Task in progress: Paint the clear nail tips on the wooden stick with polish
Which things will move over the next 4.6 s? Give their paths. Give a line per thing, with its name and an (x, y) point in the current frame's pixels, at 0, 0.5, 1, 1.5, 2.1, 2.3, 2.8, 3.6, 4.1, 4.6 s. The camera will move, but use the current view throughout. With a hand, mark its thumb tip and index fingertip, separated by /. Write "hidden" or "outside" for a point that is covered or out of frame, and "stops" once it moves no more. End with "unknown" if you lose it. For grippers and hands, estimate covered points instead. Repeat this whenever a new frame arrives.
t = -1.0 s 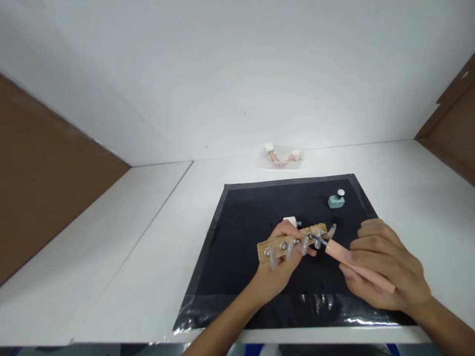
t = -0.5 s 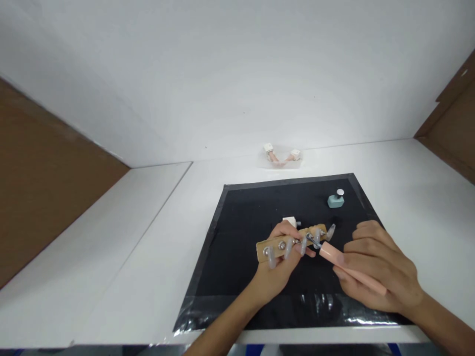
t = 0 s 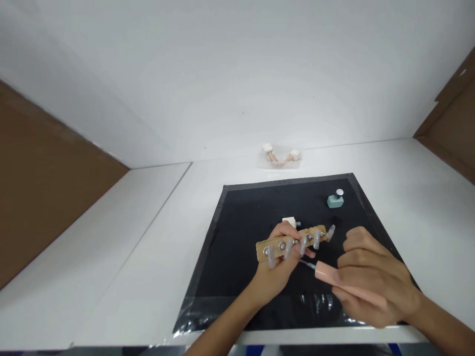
wooden stick with clear nail tips: (292, 242) (301, 253) (302, 257) (301, 259) (303, 263) (304, 267) (306, 267) (304, 262) (306, 249) (307, 250)
polish brush with peach handle: (344, 282) (348, 251) (346, 244) (355, 238) (350, 253) (357, 241) (353, 256) (350, 249) (343, 222) (347, 213)
left hand: (305, 243)/(298, 242) (306, 250)/(301, 251) (310, 255)/(304, 253) (314, 255)/(305, 254) (314, 270)/(311, 263) (313, 272)/(312, 266) (317, 269)/(316, 266) (313, 267)/(309, 261) (316, 241)/(307, 242) (315, 241)/(308, 231)
right hand: (338, 272)/(329, 278) (338, 252)/(338, 252) (338, 244)/(338, 246) (344, 237)/(346, 244) (339, 248)/(348, 260) (345, 237)/(353, 250) (340, 251)/(348, 263) (339, 243)/(347, 256) (336, 219)/(338, 226) (341, 207)/(343, 212)

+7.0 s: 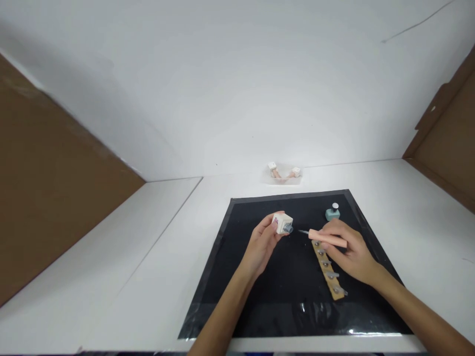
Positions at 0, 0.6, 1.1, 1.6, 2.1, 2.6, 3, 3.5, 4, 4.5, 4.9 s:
polish brush with peach handle: (324, 237) (317, 246) (314, 246) (314, 240) (315, 238) (329, 220) (328, 224) (323, 227) (329, 220) stops
white square polish bottle: (283, 223) (281, 222) (284, 222) (284, 223) (283, 223) (289, 229) (289, 231) (287, 231) (291, 232) (290, 238) (287, 235)
left hand: (279, 220)/(283, 214) (278, 220)/(281, 211) (279, 219)/(285, 211) (280, 220)/(285, 211) (276, 220)/(283, 211) (296, 237)/(290, 224) (290, 233)/(290, 222) (289, 235)/(291, 222) (295, 239)/(293, 226) (288, 245)/(293, 233) (282, 247)/(293, 221)
right hand: (323, 241)/(316, 238) (316, 247)/(306, 244) (314, 248)/(301, 241) (313, 242)/(309, 242) (314, 239)/(309, 239) (328, 218)/(327, 219) (326, 225)/(325, 226) (323, 230)/(318, 231) (327, 222)/(326, 220) (328, 218)/(326, 218) (329, 218)/(328, 218)

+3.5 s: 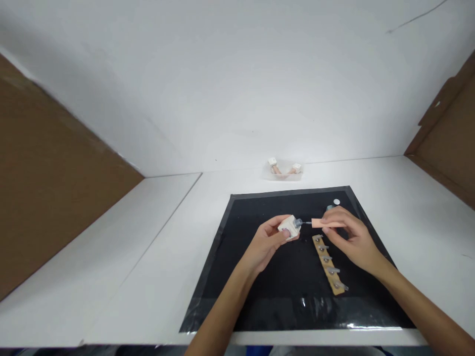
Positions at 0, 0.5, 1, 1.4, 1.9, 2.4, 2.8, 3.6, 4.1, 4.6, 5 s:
wooden stick with clear nail tips: (328, 264) (328, 264) (328, 264) (328, 264) (328, 264) (335, 276) (330, 265) (313, 237) (307, 245) (282, 240) (275, 239)
polish brush with peach handle: (326, 223) (332, 217) (334, 217) (334, 216) (340, 209) (339, 209) (346, 203) (325, 215) (320, 224) (335, 215) (339, 236)
left hand: (292, 232)/(292, 219) (297, 236)/(295, 222) (289, 242)/(294, 230) (284, 243)/(295, 218) (316, 270)/(313, 225) (320, 271)/(318, 227) (324, 272)/(318, 251) (295, 248)/(280, 233) (328, 271)/(323, 252) (313, 259)/(303, 253) (308, 251)/(306, 249)
right hand: (325, 227)/(321, 228) (330, 218)/(328, 217) (331, 215)/(329, 215) (332, 215)/(330, 215) (339, 208)/(336, 207) (338, 208)/(336, 208) (344, 202)/(344, 201) (329, 213)/(327, 215) (323, 221)/(318, 225) (339, 207)/(338, 215) (335, 233)/(334, 236)

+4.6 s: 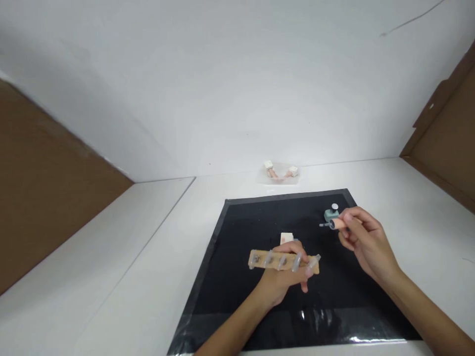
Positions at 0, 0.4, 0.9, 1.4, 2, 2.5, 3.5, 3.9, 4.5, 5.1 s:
wooden stick with clear nail tips: (284, 261) (277, 259) (277, 260) (275, 261) (274, 260) (274, 259) (283, 265) (283, 267) (277, 257) (272, 253)
polish brush with peach handle: (338, 223) (345, 248) (340, 247) (344, 243) (338, 244) (341, 245) (341, 242) (338, 247) (340, 236) (331, 243)
left hand: (317, 273)/(306, 266) (311, 265)/(308, 261) (313, 260)/(306, 263) (309, 257)/(303, 263) (308, 259)/(303, 260) (307, 258)/(303, 261) (307, 260)/(306, 267) (309, 261)/(306, 267) (308, 257)/(303, 262) (305, 255)/(298, 258)
right hand: (343, 215)/(341, 223) (341, 245)/(340, 247) (329, 243)/(335, 249) (332, 239)/(335, 245) (330, 243)/(328, 247) (331, 243)/(330, 252) (328, 239)/(332, 250) (326, 242)/(329, 253) (329, 233)/(329, 240) (324, 246)/(320, 246)

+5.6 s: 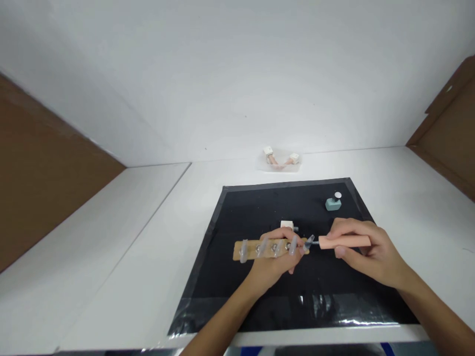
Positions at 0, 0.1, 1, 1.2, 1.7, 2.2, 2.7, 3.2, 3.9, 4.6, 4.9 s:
wooden stick with clear nail tips: (272, 248) (271, 248) (274, 248) (273, 249) (275, 250) (277, 258) (278, 261) (275, 251) (275, 243) (280, 243) (276, 242)
polish brush with peach handle: (341, 241) (346, 239) (344, 245) (345, 243) (345, 246) (347, 245) (346, 245) (347, 242) (347, 249) (354, 244) (344, 242)
left hand: (309, 249)/(299, 250) (309, 248)/(298, 250) (312, 251)/(302, 251) (309, 250)/(301, 252) (312, 253)/(303, 252) (309, 253)/(306, 260) (310, 253)/(309, 259) (313, 253)/(303, 256) (313, 252)/(299, 251) (316, 253)/(303, 254) (313, 250)/(297, 250)

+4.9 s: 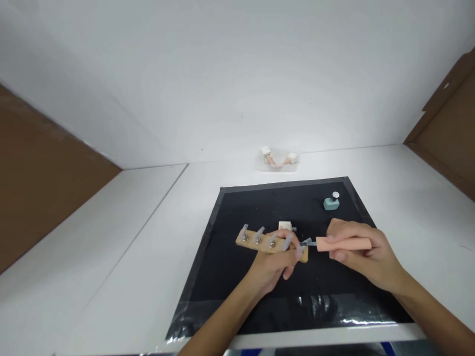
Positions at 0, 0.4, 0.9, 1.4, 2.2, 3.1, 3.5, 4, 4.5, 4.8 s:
wooden stick with clear nail tips: (272, 245) (262, 244) (261, 246) (261, 246) (265, 254) (270, 255) (272, 253) (272, 266) (277, 273) (275, 271)
polish brush with peach handle: (340, 244) (320, 241) (316, 245) (316, 246) (348, 238) (351, 237) (346, 253) (354, 245) (353, 243) (351, 247)
left hand: (309, 252)/(293, 252) (299, 245)/(282, 246) (296, 243)/(288, 246) (297, 243)/(288, 247) (302, 252)/(294, 255) (312, 255)/(298, 260) (311, 256)/(298, 258) (307, 257)/(305, 265) (308, 261)/(310, 265) (308, 261)/(307, 265)
right hand: (332, 251)/(324, 245) (317, 245)/(305, 240) (315, 248)/(306, 246) (317, 250)/(302, 248) (346, 238)/(336, 238) (342, 236)/(336, 241) (338, 254)/(333, 251) (342, 241)/(339, 246) (340, 239)/(339, 250) (340, 243)/(338, 253)

